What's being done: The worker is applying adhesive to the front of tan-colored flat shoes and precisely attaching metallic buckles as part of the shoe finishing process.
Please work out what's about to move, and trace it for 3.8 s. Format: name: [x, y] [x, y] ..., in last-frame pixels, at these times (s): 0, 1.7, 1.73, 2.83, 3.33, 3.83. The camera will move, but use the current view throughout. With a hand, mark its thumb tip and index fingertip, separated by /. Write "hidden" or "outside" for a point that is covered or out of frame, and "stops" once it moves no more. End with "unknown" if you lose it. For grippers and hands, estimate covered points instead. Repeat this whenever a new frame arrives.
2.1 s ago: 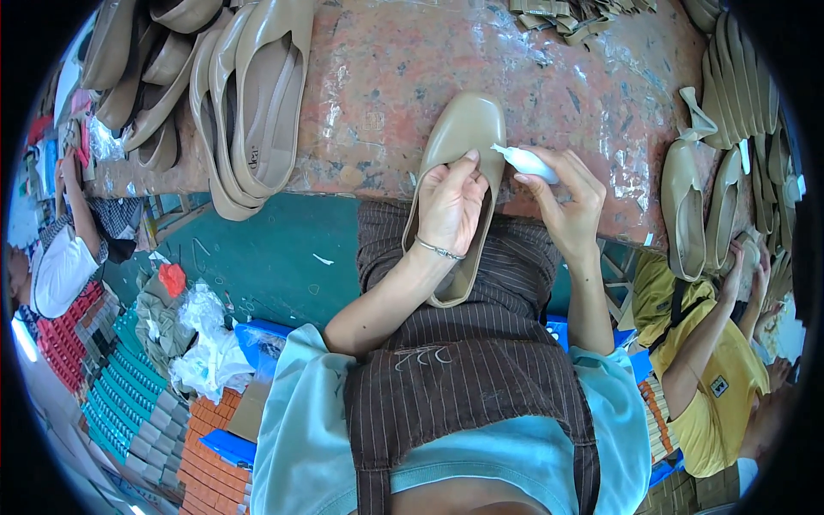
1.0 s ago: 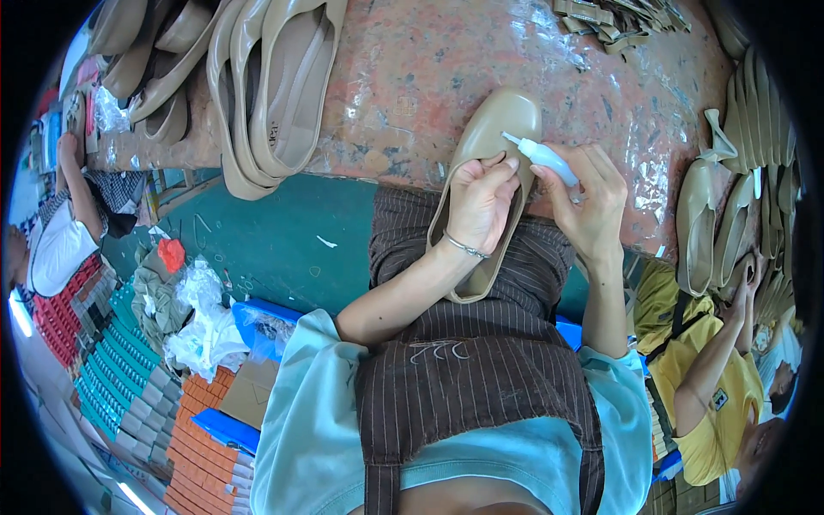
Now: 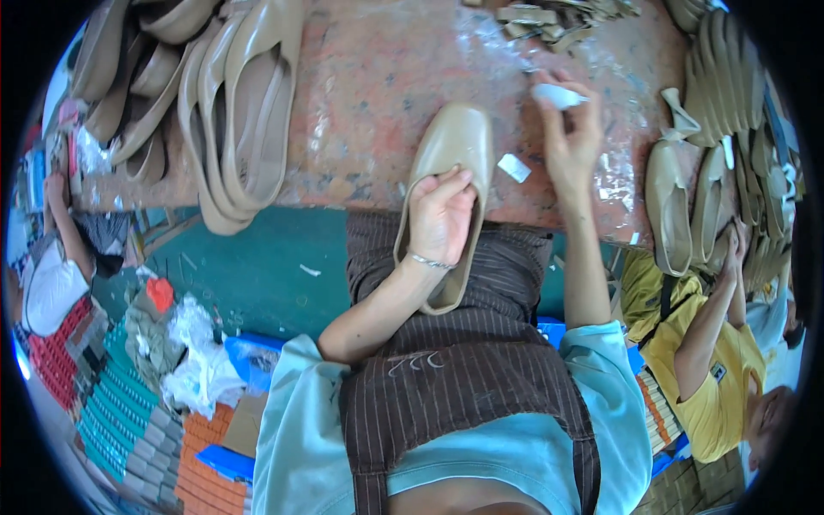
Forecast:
tan flat shoe: [447, 200] [454, 197] [454, 198] [178, 146] [88, 74] [88, 74]
tan flat shoe: [260, 98] [260, 98] [260, 98] [260, 98] [260, 98] [380, 140]
left hand: [464, 174]/[457, 167] [438, 163]/[461, 141] [438, 163]/[460, 141] [123, 267]/[111, 201] unknown
right hand: [547, 99]/[558, 82] [491, 166]/[483, 140] [490, 166]/[482, 140] [523, 163]/[519, 151] [558, 144]/[587, 124] [533, 105]/[549, 91]

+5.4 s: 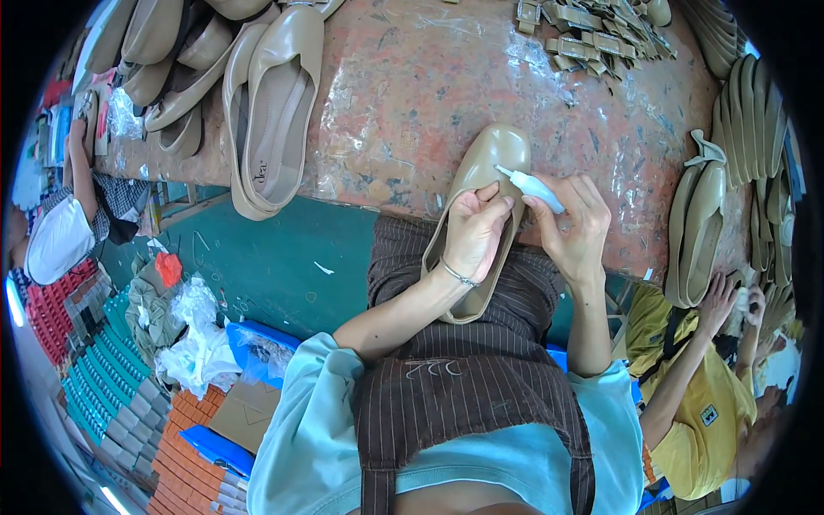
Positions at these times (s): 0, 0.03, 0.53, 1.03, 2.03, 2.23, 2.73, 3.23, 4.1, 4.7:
tan flat shoe: [279, 109] [279, 109] [279, 109] [279, 109] [279, 109] [279, 109] [279, 109] [279, 109] [279, 109] [288, 94]
small white glue bottle: [534, 188] [534, 188] [542, 191] [604, 130] [597, 129] [597, 129] [597, 129] [597, 129] [597, 129] [594, 138]
metal buckle on tan strap: hidden hidden hidden hidden [604, 49] [608, 54] [506, 164] [504, 168] hidden hidden
left hand: [510, 199]/[513, 182] [508, 199]/[512, 181] [511, 200]/[504, 188] [506, 199]/[487, 201] [498, 196]/[493, 187] [494, 193]/[496, 186] [497, 196]/[508, 175] [498, 186]/[505, 173] unknown
right hand: [533, 195]/[541, 179] [533, 195]/[540, 179] [541, 198]/[547, 182] [598, 141]/[607, 128] [610, 58]/[612, 44] [625, 69]/[627, 51] [520, 184]/[526, 157] [517, 186]/[523, 162] [604, 174]/[624, 156] [578, 142]/[592, 130]

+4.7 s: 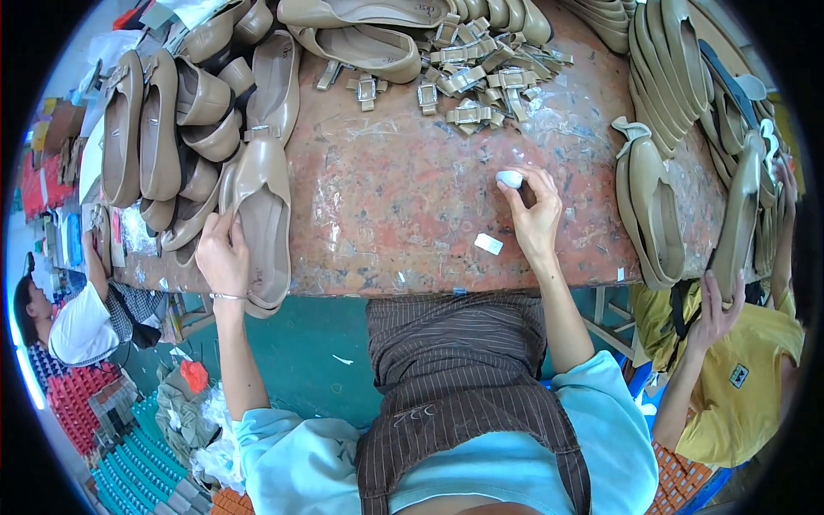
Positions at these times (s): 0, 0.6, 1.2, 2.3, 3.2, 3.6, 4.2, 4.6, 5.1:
tan flat shoe: [264, 221] [435, 285] [438, 271] stops
small white glue bottle: [510, 179] [516, 223] [482, 241] [468, 239] [505, 163] stops
metal buckle on tan strap: hidden hidden hidden hidden hidden hidden [483, 227] [458, 224] [459, 225]
left hand: [237, 219]/[232, 210] [396, 296]/[382, 275] [447, 250]/[446, 241] [453, 251]/[448, 244] [450, 256]/[441, 247] [449, 254]/[441, 243] [442, 242]/[446, 234] [443, 241]/[449, 229] [437, 235]/[448, 228]
right hand: [504, 186]/[512, 171] [504, 231]/[510, 215] [485, 250]/[489, 231] [480, 246]/[482, 230] [512, 171]/[513, 152] [514, 115]/[525, 91] [490, 236]/[484, 219] [470, 229]/[465, 217] [470, 229]/[469, 217]

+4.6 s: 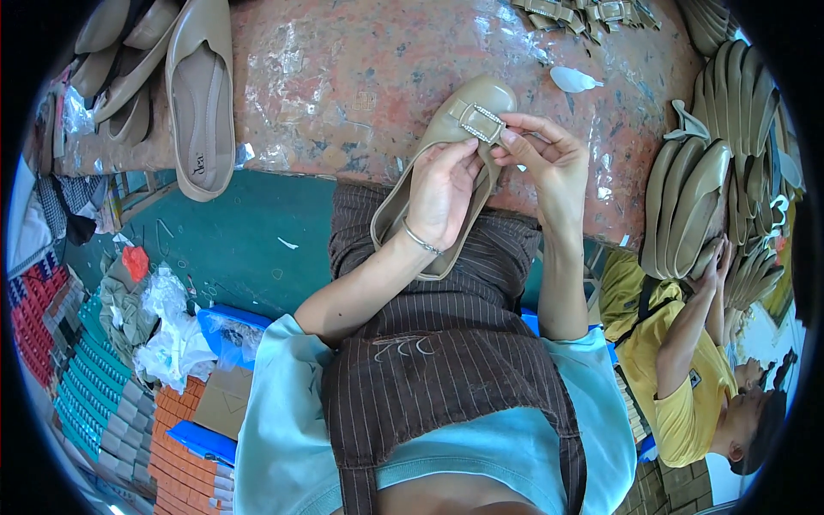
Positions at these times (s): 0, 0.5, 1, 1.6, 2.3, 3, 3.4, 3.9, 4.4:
tan flat shoe: [201, 97] [201, 97] [201, 97] [201, 97] [207, 57] [441, 180] stops
small white glue bottle: [573, 80] [573, 80] [573, 80] [573, 80] [573, 80] [549, 145] [516, 149] [506, 139] [502, 134]
metal buckle on tan strap: [480, 122] [482, 124] [465, 123] outside hidden hidden hidden hidden hidden
left hand: [470, 137]/[480, 125] [466, 128]/[481, 123] [463, 130]/[466, 117] unknown
right hand: [507, 134]/[503, 118] [505, 134]/[505, 119] [553, 148]/[554, 141] [565, 149]/[563, 145] [551, 101]/[587, 77] [535, 152]/[543, 135] [507, 161]/[518, 143] [503, 149]/[512, 131] [503, 145]/[512, 131]

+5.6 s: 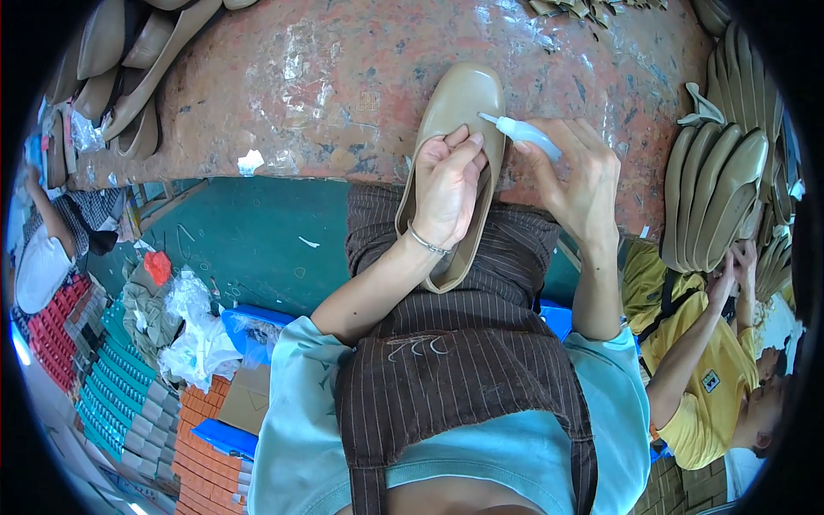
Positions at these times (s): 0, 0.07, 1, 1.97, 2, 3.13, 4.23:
small white glue bottle: [525, 134] [531, 129] [555, 55] stops
metal buckle on tan strap: hidden hidden hidden [487, 105] [485, 103] [437, 114] hidden
tan flat shoe: [733, 198] [733, 198] [733, 198] [733, 198] [733, 198] [733, 198] [725, 226]
left hand: [477, 134]/[477, 122] [476, 133]/[475, 121] [464, 138]/[455, 141] [450, 121]/[469, 121] [452, 121]/[472, 118] [431, 116]/[440, 103] unknown
right hand: [527, 143]/[534, 129] [533, 143]/[536, 125] [617, 8]/outside [504, 127]/[508, 95] [502, 126]/[506, 94] [546, 164]/[565, 142] [660, 238]/[690, 255]

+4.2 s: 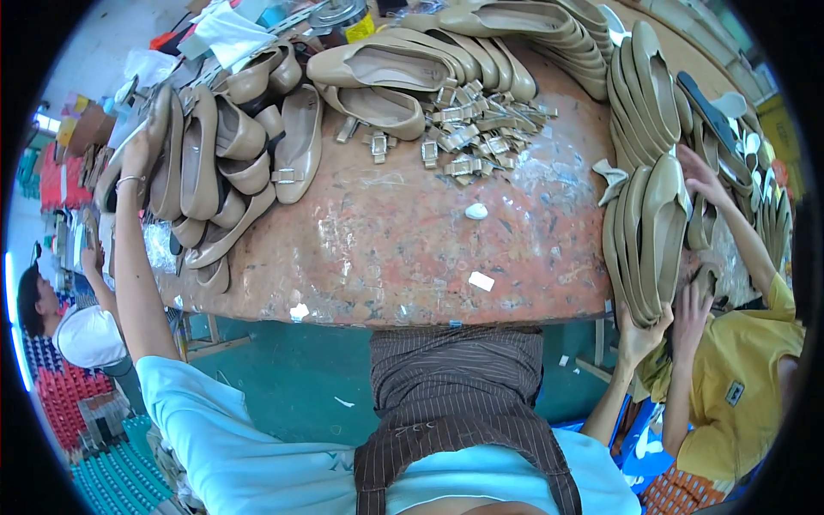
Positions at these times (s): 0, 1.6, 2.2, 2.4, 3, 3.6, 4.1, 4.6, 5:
small white glue bottle: [476, 211] [492, 208] [493, 279] [487, 282] [476, 282] [477, 282] [483, 279] [484, 281] [499, 212]
stack of nested tan shoes: [633, 245] [288, 282] stops
tan flat shoe: [664, 234] [423, 315] [436, 326] [437, 318] stops
left hand: [92, 170]/[80, 163] [386, 333]/[382, 334] [451, 312]/[447, 290] [452, 297]/[447, 280] [457, 297]/[457, 284] [458, 295]/[459, 284] [456, 294]/[458, 286] [457, 296]/[459, 290] [456, 298]/[453, 286]
right hand: [620, 288]/[652, 281] [483, 221]/[489, 213] [490, 287]/[492, 271] [486, 290]/[488, 274] [476, 289]/[479, 275] [478, 288]/[480, 276] [482, 283]/[483, 272] [481, 288]/[483, 277] [494, 224]/[498, 210]

